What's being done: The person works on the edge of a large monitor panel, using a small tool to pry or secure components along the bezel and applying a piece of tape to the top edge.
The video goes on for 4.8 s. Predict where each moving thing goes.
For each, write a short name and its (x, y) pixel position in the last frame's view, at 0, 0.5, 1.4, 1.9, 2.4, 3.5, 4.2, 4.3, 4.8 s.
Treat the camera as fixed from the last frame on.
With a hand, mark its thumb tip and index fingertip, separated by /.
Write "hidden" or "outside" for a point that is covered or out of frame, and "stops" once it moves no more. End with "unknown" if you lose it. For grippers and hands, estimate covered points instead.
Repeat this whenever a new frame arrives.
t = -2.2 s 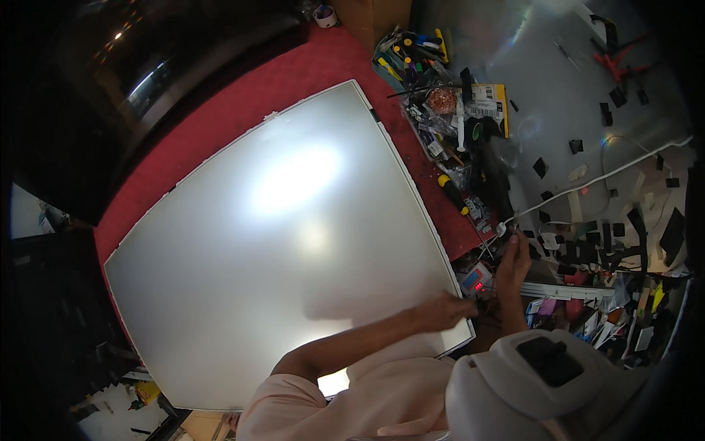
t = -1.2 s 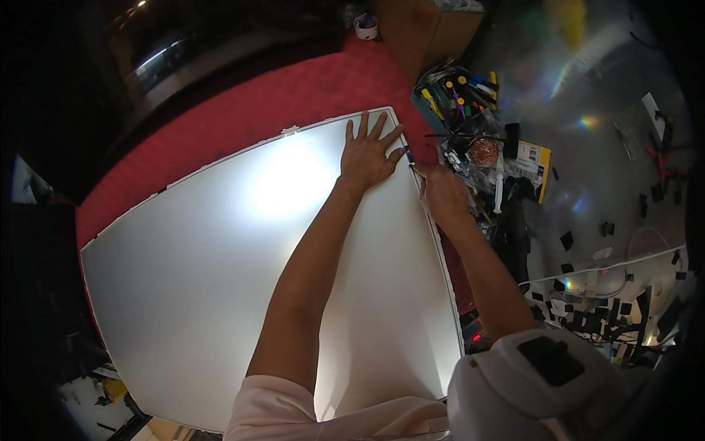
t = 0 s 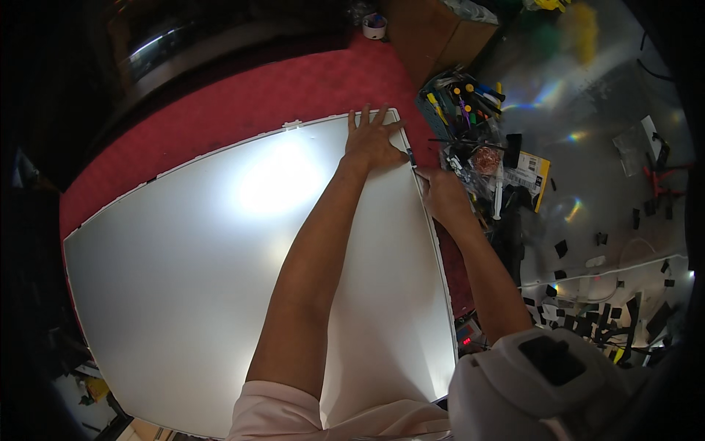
thin metal pry tool: (416, 168) (416, 169) (417, 166) (417, 167) (417, 164) (425, 159) (427, 155) (428, 155) (422, 156)
right hand: (426, 181)/(419, 171) (427, 180)/(419, 170) (421, 173)/(417, 162) (415, 174)/(418, 166) (414, 168)/(417, 160) (412, 164)/(415, 168) (413, 163)/(413, 167) (412, 163)/(412, 168) (412, 155)/(412, 162)

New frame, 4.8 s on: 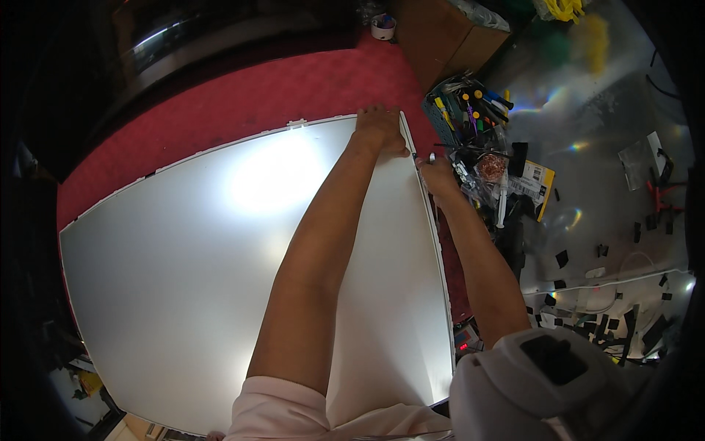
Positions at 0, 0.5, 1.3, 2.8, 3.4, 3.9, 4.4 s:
thin metal pry tool: (428, 160) (424, 158) (429, 165) (363, 85) (377, 99) stops
left hand: (404, 156)/(395, 110) (404, 159)/(389, 116) (405, 156)/(387, 113) (308, 136)/(294, 128) (298, 126)/(295, 127) (297, 131)/(293, 121) (301, 144)/(297, 127)
right hand: (418, 159)/(418, 166) (412, 161)/(415, 167) (416, 170)/(422, 170) (359, 84)/(366, 86) (312, 125)/(311, 125) (314, 134)/(308, 122) (314, 132)/(312, 122)

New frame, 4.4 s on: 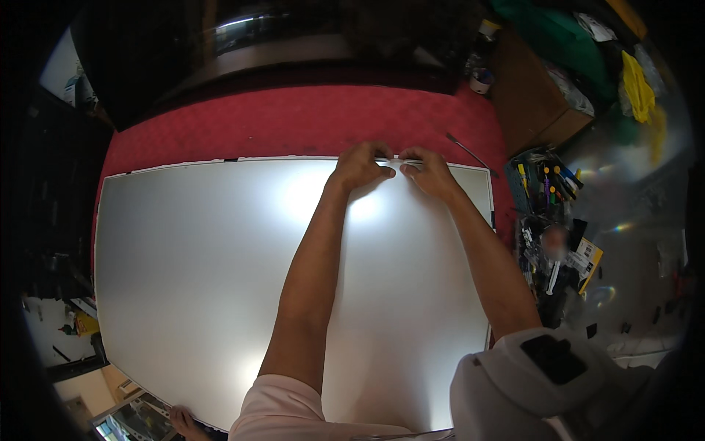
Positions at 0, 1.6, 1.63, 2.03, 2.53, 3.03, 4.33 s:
left hand: (391, 175)/(389, 158) (387, 158)/(389, 152) stops
right hand: (404, 167)/(404, 157) (402, 165)/(401, 163) (401, 164)/(401, 163) (403, 169)/(401, 164) (405, 157)/(402, 152) (404, 161)/(403, 156) (404, 153)/(402, 149)

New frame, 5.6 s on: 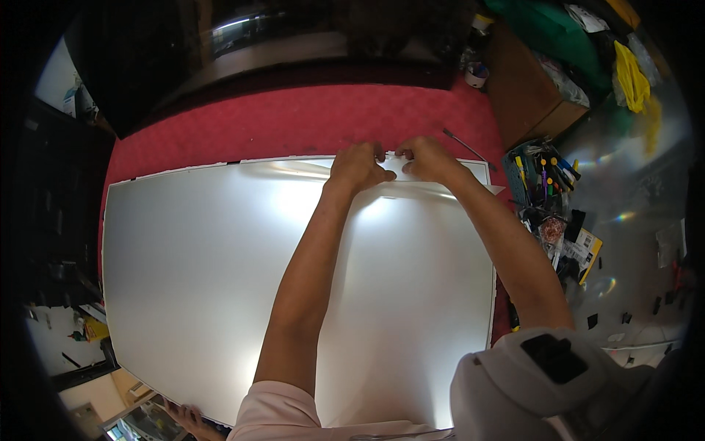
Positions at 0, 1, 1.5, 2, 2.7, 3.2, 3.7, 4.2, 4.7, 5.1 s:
left hand: (390, 180)/(378, 159) (399, 175)/(383, 176) stops
right hand: (408, 172)/(400, 153) (408, 162)/(401, 156) (403, 163)/(401, 155) (404, 169)/(399, 162) (400, 160)/(398, 154) stops

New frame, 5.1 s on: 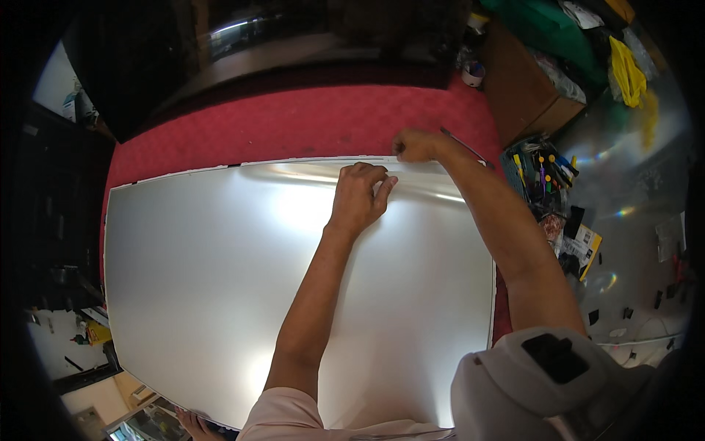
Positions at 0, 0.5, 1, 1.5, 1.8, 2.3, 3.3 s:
left hand: (393, 179)/(386, 177) (393, 180)/(386, 176) (385, 166)/(380, 168) (372, 159)/(375, 155) (388, 160)/(384, 156) (381, 158)/(386, 151) (386, 155)/(379, 154)

